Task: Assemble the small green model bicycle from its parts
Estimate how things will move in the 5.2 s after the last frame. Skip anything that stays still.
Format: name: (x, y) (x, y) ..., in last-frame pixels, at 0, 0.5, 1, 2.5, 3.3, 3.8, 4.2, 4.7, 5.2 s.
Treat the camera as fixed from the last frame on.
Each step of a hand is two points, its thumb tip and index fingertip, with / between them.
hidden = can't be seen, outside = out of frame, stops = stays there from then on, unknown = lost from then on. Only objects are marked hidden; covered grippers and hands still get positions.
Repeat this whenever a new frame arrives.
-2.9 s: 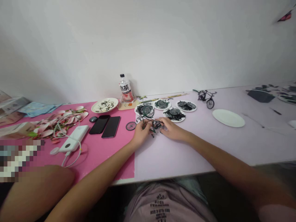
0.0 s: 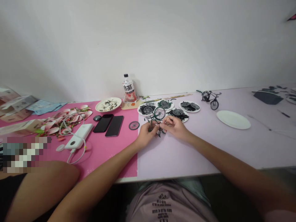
partly assembled green model bicycle: (155, 121) (155, 121) (154, 119) (155, 120) (154, 119) (147, 116) (149, 117) (150, 118) (151, 119)
small black screwdriver: (167, 123) (167, 122) (167, 123) (167, 124) (168, 121) (170, 118) (170, 119) (168, 122) hidden
left hand: (161, 125)/(160, 126) (160, 124)/(159, 125) (156, 121)/(158, 123) (159, 124)/(160, 124) (160, 124)/(161, 123) (151, 118)/(152, 117) (155, 120)/(155, 120) (155, 121)/(156, 122) (156, 121)/(156, 123)
right hand: (160, 125)/(170, 125) (161, 123)/(172, 123) (160, 124)/(169, 125) (160, 125)/(169, 125) (159, 126)/(171, 126) (168, 117)/(167, 122) (168, 119)/(166, 119) (166, 122)/(162, 121) (163, 127)/(159, 124)

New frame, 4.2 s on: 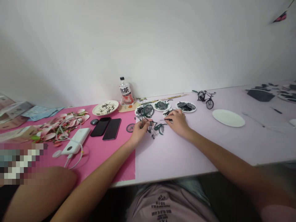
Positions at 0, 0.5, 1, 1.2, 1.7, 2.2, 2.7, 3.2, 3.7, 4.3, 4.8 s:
partly assembled green model bicycle: (146, 119) (147, 120) (148, 120) (148, 120) (147, 119) (150, 115) (152, 116) stops
small green chain guard piece: (158, 126) (158, 126) (158, 126) (158, 126) (159, 122) (158, 118) (156, 120) (156, 122) (156, 122) (157, 123) (155, 121)
left hand: (152, 121)/(152, 122) (153, 123)/(154, 123) (153, 123)/(154, 124) (153, 123)/(154, 125) (153, 122)/(153, 123) (154, 117)/(153, 121) (156, 117)/(153, 122) (158, 119)/(158, 120) (158, 120)/(159, 122) (159, 121)/(159, 122) (162, 125)/(159, 122)
right hand: (166, 120)/(164, 120) (164, 123)/(159, 122) (160, 128)/(157, 125) (160, 128)/(158, 126) (162, 123)/(159, 123) (161, 119)/(157, 114) (157, 120)/(158, 118) (157, 122)/(160, 122) stops

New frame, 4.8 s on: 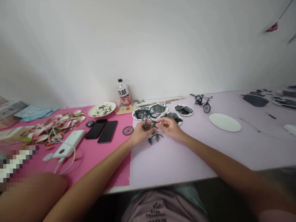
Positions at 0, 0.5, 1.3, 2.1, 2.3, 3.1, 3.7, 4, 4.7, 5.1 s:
partly assembled green model bicycle: (151, 119) (142, 116) (142, 117) (143, 118) (142, 118) (143, 118) stops
small green chain guard piece: (152, 125) (145, 120) (145, 120) (146, 121) (145, 121) (145, 121) (145, 121) (145, 121) (145, 122) (149, 122)
left hand: (159, 129)/(156, 125) (149, 122)/(145, 119) (148, 122)/(145, 120) (149, 123)/(145, 121) (148, 122)/(145, 120) (148, 123)/(145, 121) (148, 123)/(145, 121) (149, 123)/(145, 121) (149, 124)/(146, 121) (152, 124)/(148, 122)
right hand: (156, 124)/(157, 124) (155, 135)/(156, 136) (150, 138)/(149, 136) (149, 138)/(146, 135) (148, 141)/(146, 137) (150, 138)/(151, 139) (151, 137)/(153, 139) (151, 137)/(152, 139) (151, 136)/(153, 140) (156, 128)/(155, 132)

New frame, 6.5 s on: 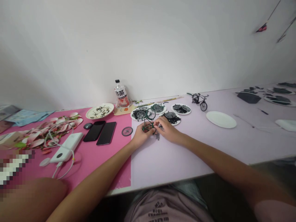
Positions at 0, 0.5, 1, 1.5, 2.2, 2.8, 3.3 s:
right hand: (156, 126)/(155, 127) (156, 127)/(156, 126) (155, 127)/(157, 120) (155, 128)/(157, 120) (154, 129)/(156, 121) (155, 129)/(155, 123) (162, 123)/(160, 125)

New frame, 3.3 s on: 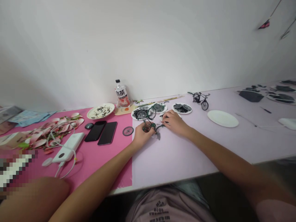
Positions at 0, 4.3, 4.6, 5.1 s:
small black screwdriver: (164, 115) (218, 102) (166, 115) (162, 117)
right hand: (163, 123)/(161, 125) (184, 109)/(201, 98) (161, 114)/(167, 116) (161, 119)/(161, 123)

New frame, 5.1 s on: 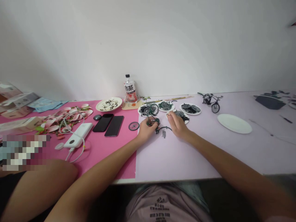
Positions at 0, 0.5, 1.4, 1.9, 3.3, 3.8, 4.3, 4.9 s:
small black screwdriver: (169, 115) (166, 122) (165, 122) (165, 122) (160, 122) stops
right hand: (168, 117)/(167, 121) (162, 122)/(159, 121) (161, 123)/(158, 122) (161, 123)/(158, 122) (162, 124)/(161, 123) (161, 122)/(164, 125) (162, 123)/(163, 123) (161, 122)/(164, 126)

